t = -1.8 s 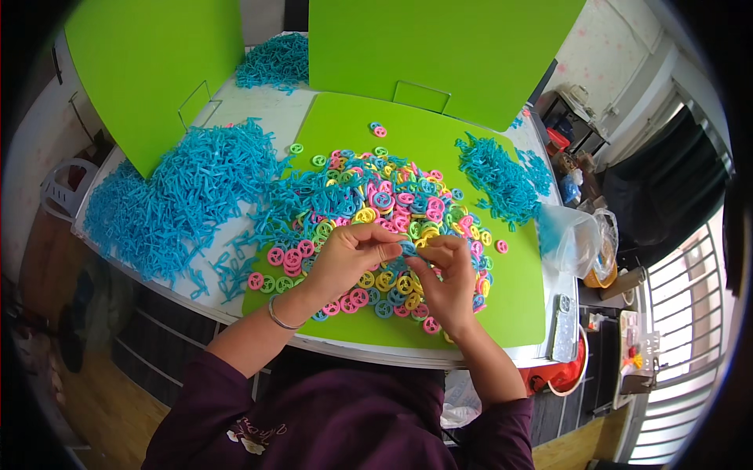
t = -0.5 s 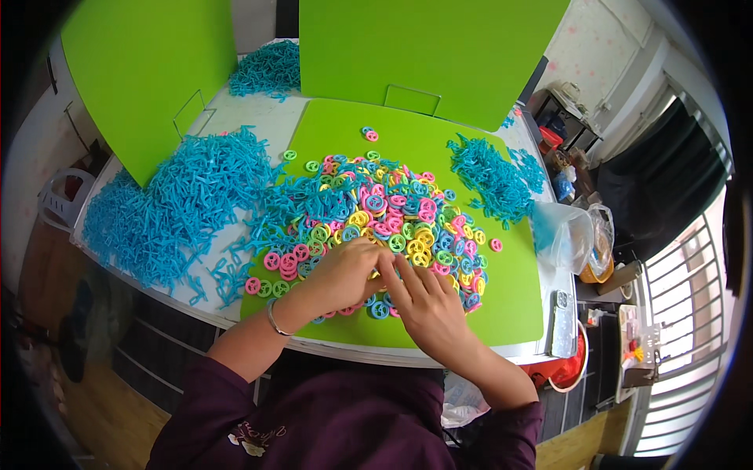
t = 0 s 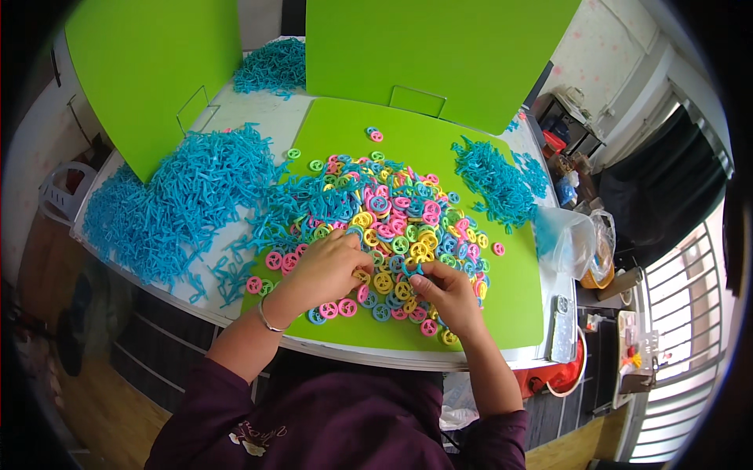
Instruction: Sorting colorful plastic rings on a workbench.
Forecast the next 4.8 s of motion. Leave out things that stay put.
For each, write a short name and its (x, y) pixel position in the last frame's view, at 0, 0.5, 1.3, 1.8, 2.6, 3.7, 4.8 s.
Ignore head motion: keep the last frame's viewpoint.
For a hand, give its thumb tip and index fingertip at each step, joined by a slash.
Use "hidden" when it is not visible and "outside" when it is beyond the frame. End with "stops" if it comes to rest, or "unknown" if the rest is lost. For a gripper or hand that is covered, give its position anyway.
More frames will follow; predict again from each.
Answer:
yellow plastic peace-sign ring: hidden (402, 259) (402, 264) (404, 260) (409, 267) hidden (412, 309)
yellow plastic peace-sign ring: hidden hidden hidden hidden (383, 283) (396, 277) (413, 272)
small bunch of blue plastic clips: (412, 270) (417, 267) (412, 271) (409, 273) (418, 277) hidden (420, 289)
left hand: (362, 283)/(367, 269) (394, 261)/(400, 250) (395, 263)/(397, 258) (396, 259)/(401, 253) (383, 281)/(388, 267) (398, 261)/(395, 272) (401, 275)/(406, 271)
right hand: (413, 279)/(411, 270) (413, 277)/(413, 267) (408, 283)/(409, 261) (405, 284)/(409, 262) (422, 281)/(413, 270) (404, 286)/(403, 278) (429, 274)/(425, 269)

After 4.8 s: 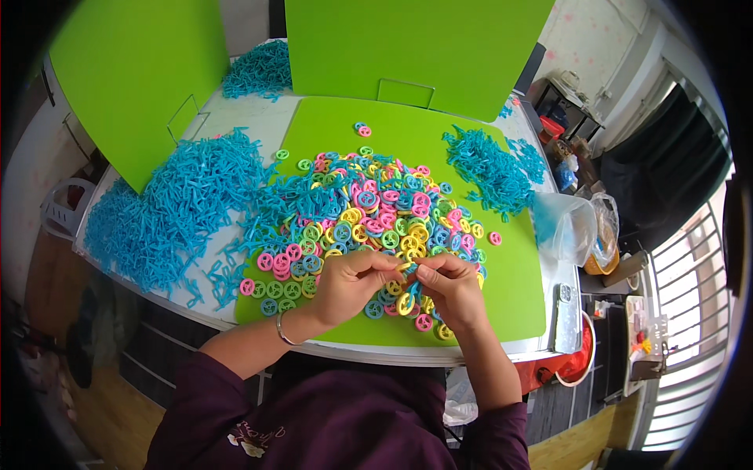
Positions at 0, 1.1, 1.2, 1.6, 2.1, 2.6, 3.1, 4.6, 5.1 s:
small bunch of blue plastic clips: hidden hidden hidden hidden (327, 208) (341, 222) (388, 241) (410, 244) (407, 242)
left hand: (392, 270)/(397, 266) (391, 264)/(395, 263) (391, 266)/(394, 263) (383, 251)/(387, 209) (327, 227)/(324, 205) (353, 229)/(345, 214) (376, 247)/(380, 226) (370, 275)/(375, 258) (380, 246)/(395, 246)
right hand: (421, 268)/(417, 263) (406, 273)/(407, 264) (408, 272)/(408, 262) (413, 282)/(412, 265) (491, 385)/(491, 362) (426, 307)/(421, 281) (393, 253)/(397, 209) (415, 243)/(407, 235) (405, 242)/(395, 243)

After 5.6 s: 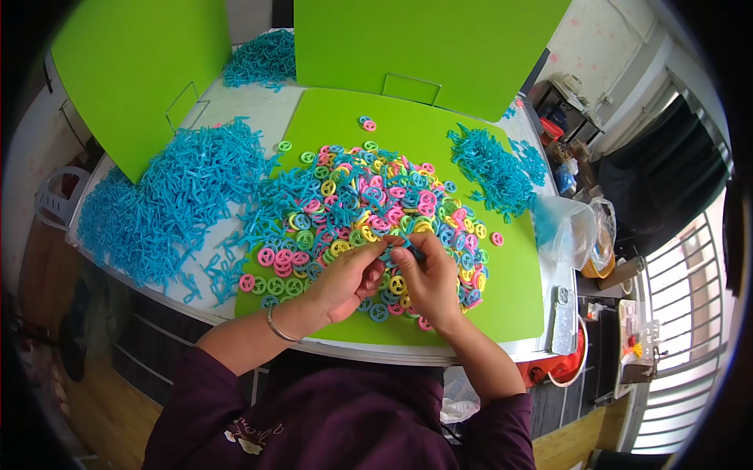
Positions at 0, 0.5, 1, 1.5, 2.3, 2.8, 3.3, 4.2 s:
small bunch of blue plastic clips: (408, 246) (414, 239) (418, 238) (418, 259) (431, 251) (415, 246) (411, 250) (454, 285)
blue plastic peace-sign ring: (393, 249) (392, 249) (397, 250) (398, 251) (400, 253) (394, 240) (398, 241) (434, 278)
left hand: (381, 244)/(396, 246) (379, 244)/(391, 250) (381, 246)/(389, 256) (385, 235)/(378, 260) (389, 251)/(393, 240) (385, 243)/(388, 233) (383, 239)/(388, 234) (356, 210)/(353, 193)
right hand: (397, 252)/(400, 247) (405, 237)/(400, 241) (412, 237)/(408, 245) (417, 236)/(415, 245) (418, 263)/(414, 245) (406, 252)/(410, 241) (397, 255)/(396, 242) (442, 295)/(447, 278)

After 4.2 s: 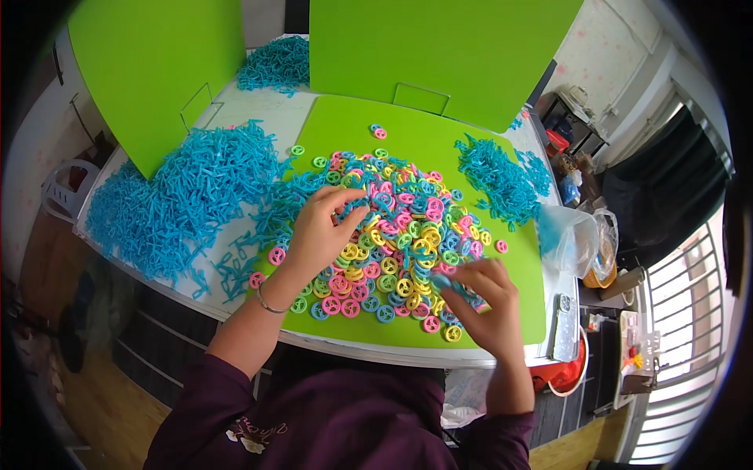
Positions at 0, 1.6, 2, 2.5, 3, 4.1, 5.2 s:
small bunch of blue plastic clips: (356, 206) (417, 249) (409, 267) (401, 270) (400, 272) hidden (416, 245)
left hand: (366, 214)/(363, 197) (390, 236)/(397, 232) (393, 242)/(401, 232) (392, 250)/(399, 242) (393, 248)/(401, 242) (389, 235)/(392, 221) (391, 240)/(392, 240)
right hand: (447, 297)/(452, 280) (423, 251)/(419, 225) (420, 246)/(414, 241) (409, 257)/(409, 246) (409, 260)/(409, 249) (413, 276)/(394, 257) (415, 254)/(412, 245)

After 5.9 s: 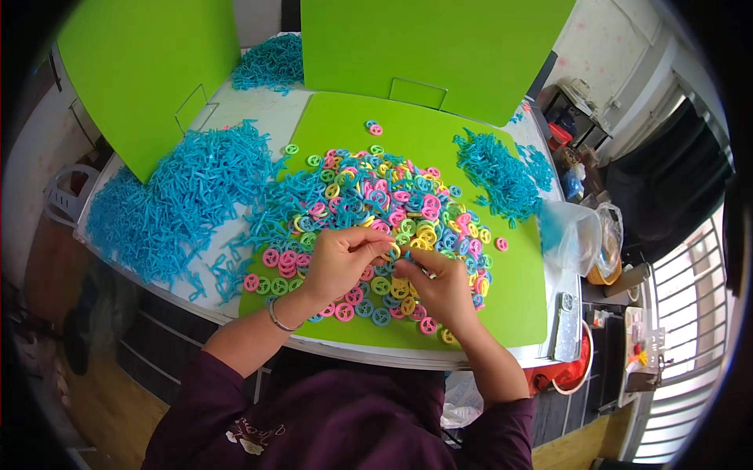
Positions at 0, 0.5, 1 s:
yellow plastic peace-sign ring: (392, 250) (396, 244) (417, 260)
left hand: (385, 245)/(389, 241) (384, 245)/(388, 238) (370, 227)/(372, 215)
right hand: (402, 265)/(401, 249) (401, 263)/(403, 241) (429, 277)/(432, 258)

